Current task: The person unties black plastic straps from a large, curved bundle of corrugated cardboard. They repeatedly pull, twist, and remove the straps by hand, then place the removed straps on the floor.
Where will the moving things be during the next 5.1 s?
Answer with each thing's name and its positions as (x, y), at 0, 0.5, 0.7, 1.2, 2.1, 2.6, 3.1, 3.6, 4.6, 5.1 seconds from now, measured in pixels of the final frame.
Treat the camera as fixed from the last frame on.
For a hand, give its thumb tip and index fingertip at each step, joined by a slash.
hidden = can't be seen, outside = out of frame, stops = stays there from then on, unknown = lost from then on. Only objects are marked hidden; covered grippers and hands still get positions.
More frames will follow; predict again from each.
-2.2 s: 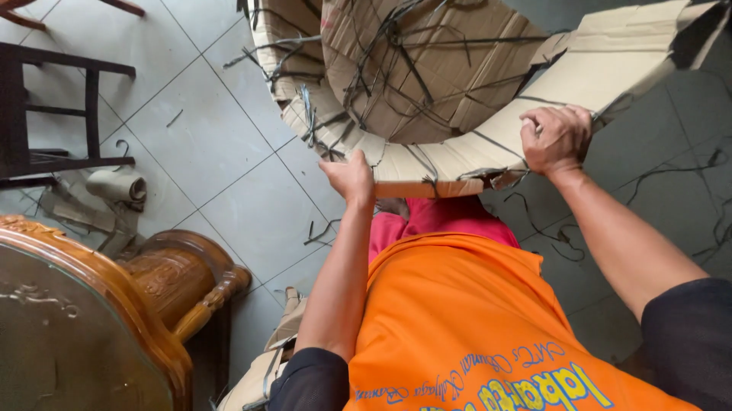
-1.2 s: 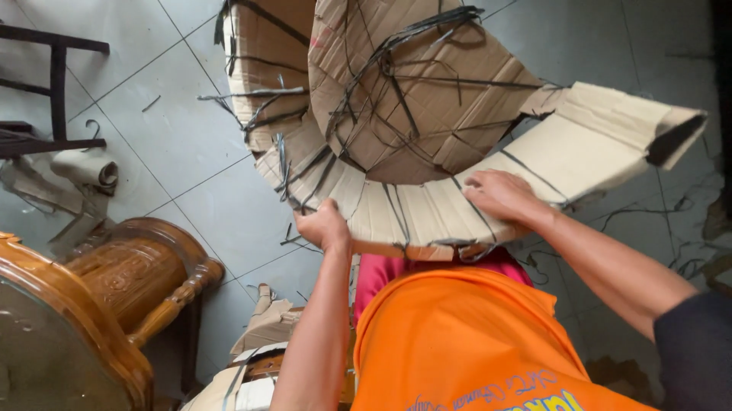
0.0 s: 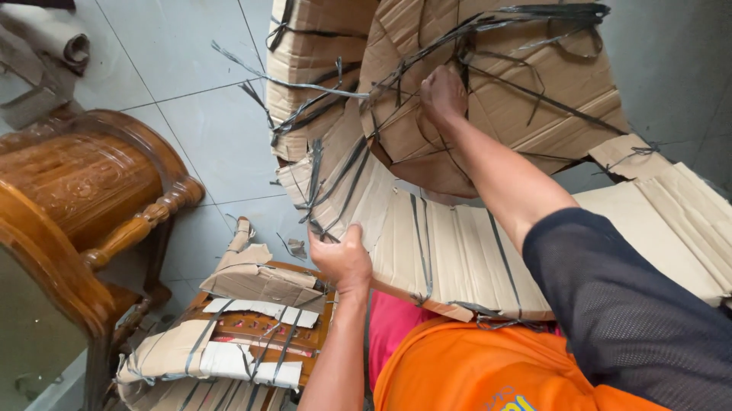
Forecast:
cardboard-wrapped chair: (463, 154) (457, 170) (455, 174) (458, 180) stops
short black plastic strap: (440, 123) (499, 108) (521, 159) (424, 271) (397, 186) (390, 201) (384, 215) (390, 221) (466, 249) (516, 275)
left hand: (354, 227)/(326, 214) (352, 229)/(324, 214) (352, 226)/(320, 212) (379, 352)/(384, 364) (369, 295)/(374, 306) (362, 258)/(360, 251) (368, 235)/(360, 223) (377, 231)/(385, 232) (374, 296)/(380, 290) (398, 343)/(397, 346)
right hand: (430, 79)/(432, 88) (505, 129)/(499, 110) (521, 213)/(504, 179) (420, 297)/(413, 271) (393, 192)/(394, 184) (374, 184)/(387, 190) (379, 180)/(393, 188) (385, 172)/(390, 180) (561, 233)/(572, 211) (658, 303)/(650, 292)

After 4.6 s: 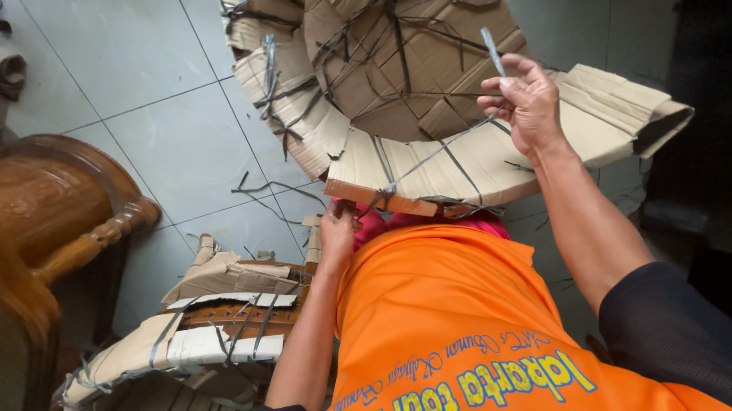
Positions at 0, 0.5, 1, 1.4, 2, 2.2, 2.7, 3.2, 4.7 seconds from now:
cardboard-wrapped chair: (406, 103) (406, 103) (406, 103) (406, 103) (396, 93) (391, 93) (399, 89) (404, 96) (415, 113)
short black plastic strap: (429, 156) (474, 147) (438, 151) (427, 142) (487, 52) (445, 44) (409, 91) (409, 91) hidden
wide black plastic strap: hidden hidden hidden hidden hidden hidden outside outside (457, 237)
left hand: (350, 204)/(355, 201) (378, 219)/(379, 231) (295, 214)/(311, 221) (280, 219)/(291, 225) (308, 125)/(250, 120) (294, 124)/(246, 123) (303, 115)/(257, 120) (301, 120)/(255, 123) (471, 288)/(476, 285)
right hand: (500, 81)/(504, 62) (581, 84)/(574, 80) (534, 121)/(529, 117) (547, 103)/(539, 97) (486, 49)/(487, 51) (469, 27)/(472, 18) outside outside (480, 252)/(460, 222)

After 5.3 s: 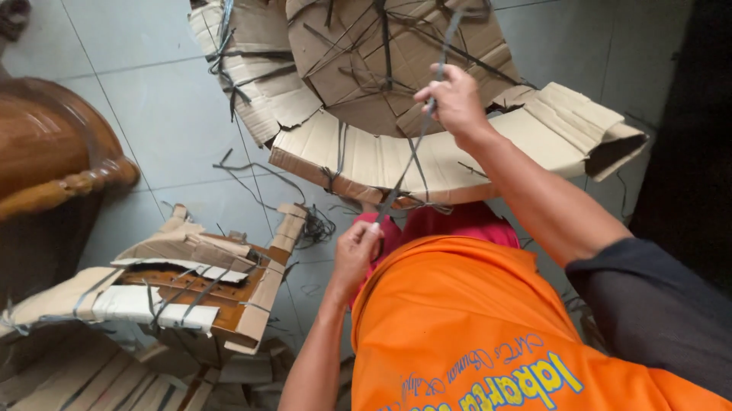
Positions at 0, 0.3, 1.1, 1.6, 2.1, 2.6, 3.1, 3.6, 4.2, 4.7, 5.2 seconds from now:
wide black plastic strap: (421, 135) (388, 156) (393, 180) (393, 182) (392, 183) (390, 185) (378, 176) (358, 184) (393, 191) (357, 195) (351, 187)
left hand: (377, 223)/(381, 238) (351, 206)/(360, 212) (358, 171)/(358, 169) (365, 174)/(363, 170) (370, 181)/(368, 177) (365, 189)/(364, 185) (356, 205)/(366, 209) (352, 206)/(357, 213) (351, 206)/(359, 211) (351, 175)/(358, 186) (339, 172)/(348, 176)
right hand: (433, 85)/(429, 66) (388, 99)/(388, 87) (363, 129)/(370, 144) (360, 130)/(367, 145) (357, 127)/(364, 143) (355, 125)/(364, 141) (365, 121)/(355, 114) (355, 209)/(353, 209) (381, 162)/(380, 160) (347, 193)/(354, 209) (352, 177)/(352, 197)

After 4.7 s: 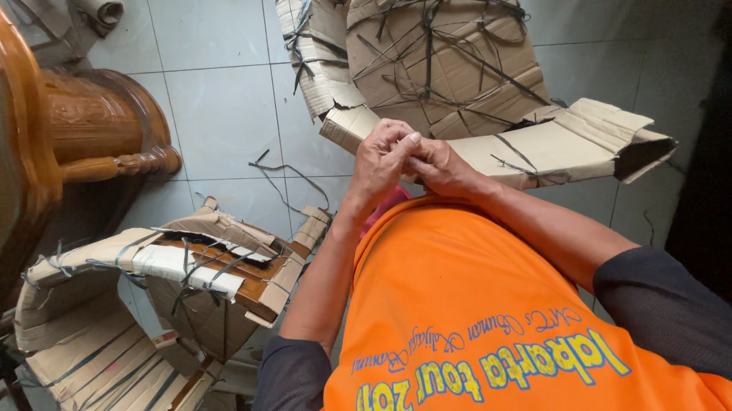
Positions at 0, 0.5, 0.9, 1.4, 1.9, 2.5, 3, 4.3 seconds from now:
wide black plastic strap: (412, 158) (406, 152) (416, 142) (419, 141) (403, 144) (395, 156) (397, 153) (410, 166)
left hand: (412, 134)/(416, 146) (400, 131)/(407, 138) (415, 165)/(416, 164) (411, 157)/(414, 157) (407, 155)/(412, 162) (390, 145)/(394, 157) (387, 142)/(391, 151) (410, 178)/(409, 177)
right hand: (401, 158)/(405, 174) (406, 147)/(403, 166) (420, 134)/(415, 152) (425, 155)/(426, 162) (409, 151)/(404, 136) (406, 167)/(399, 154) (406, 166)/(402, 160) (408, 167)/(411, 173)

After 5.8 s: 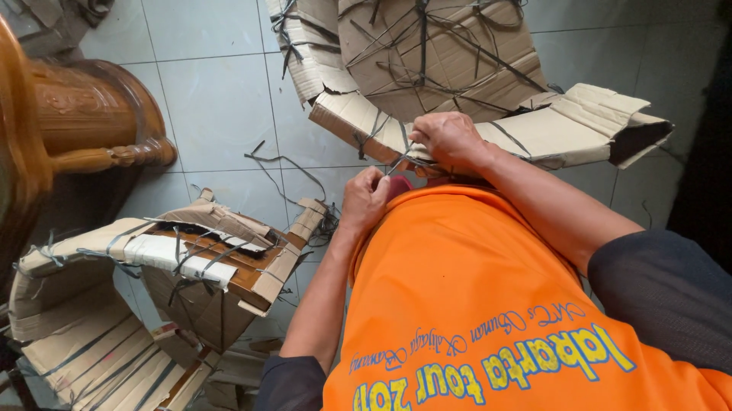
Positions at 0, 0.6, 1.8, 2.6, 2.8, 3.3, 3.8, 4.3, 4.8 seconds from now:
wide black plastic strap: (403, 155) (412, 143) (404, 136) stops
left hand: (387, 180)/(386, 188) (413, 151)/(413, 139) (409, 137)/(411, 141) (401, 153)/(393, 122) (398, 152)/(392, 120) (393, 150)/(394, 148) (401, 150)/(395, 152) (399, 153)/(395, 154) (396, 154)/(394, 156)
right hand: (411, 136)/(420, 138) (429, 121)/(436, 131) (411, 138)/(408, 140) (406, 140)/(403, 135) (404, 146)/(398, 142) (402, 150)/(401, 157) stops

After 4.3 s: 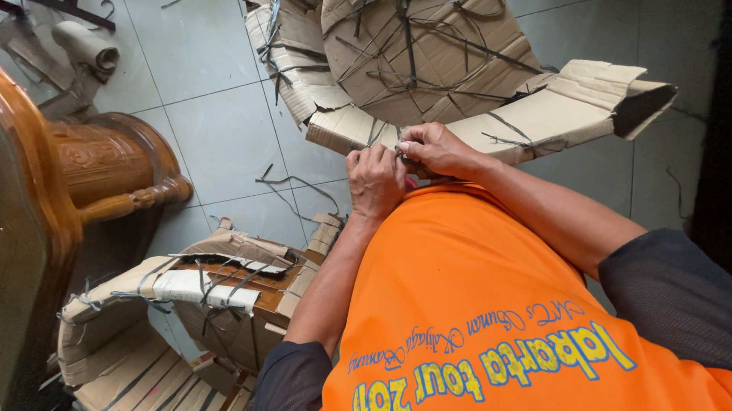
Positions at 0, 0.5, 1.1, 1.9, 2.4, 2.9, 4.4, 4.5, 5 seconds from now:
cardboard-wrapped chair: (421, 91) (421, 91) (421, 91) (421, 91) (421, 91) (412, 91) (407, 13) (411, 15) (423, 68)
long folded black plastic strap: hidden hidden hidden (453, 6) (453, 6) hidden outside outside outside
left hand: (397, 159)/(394, 160) (394, 161)/(392, 163) (396, 154)/(394, 152) (395, 178)/(390, 179) (355, 157)/(343, 148) (334, 114)/(301, 117) (333, 94)/(309, 101) (332, 94)/(304, 107) (329, 112)/(298, 120)
right hand: (397, 154)/(400, 161) (396, 155)/(398, 160) (394, 153)/(395, 160) (409, 138)/(421, 140) (430, 129)/(436, 128) (431, 131)/(437, 133) outside outside outside

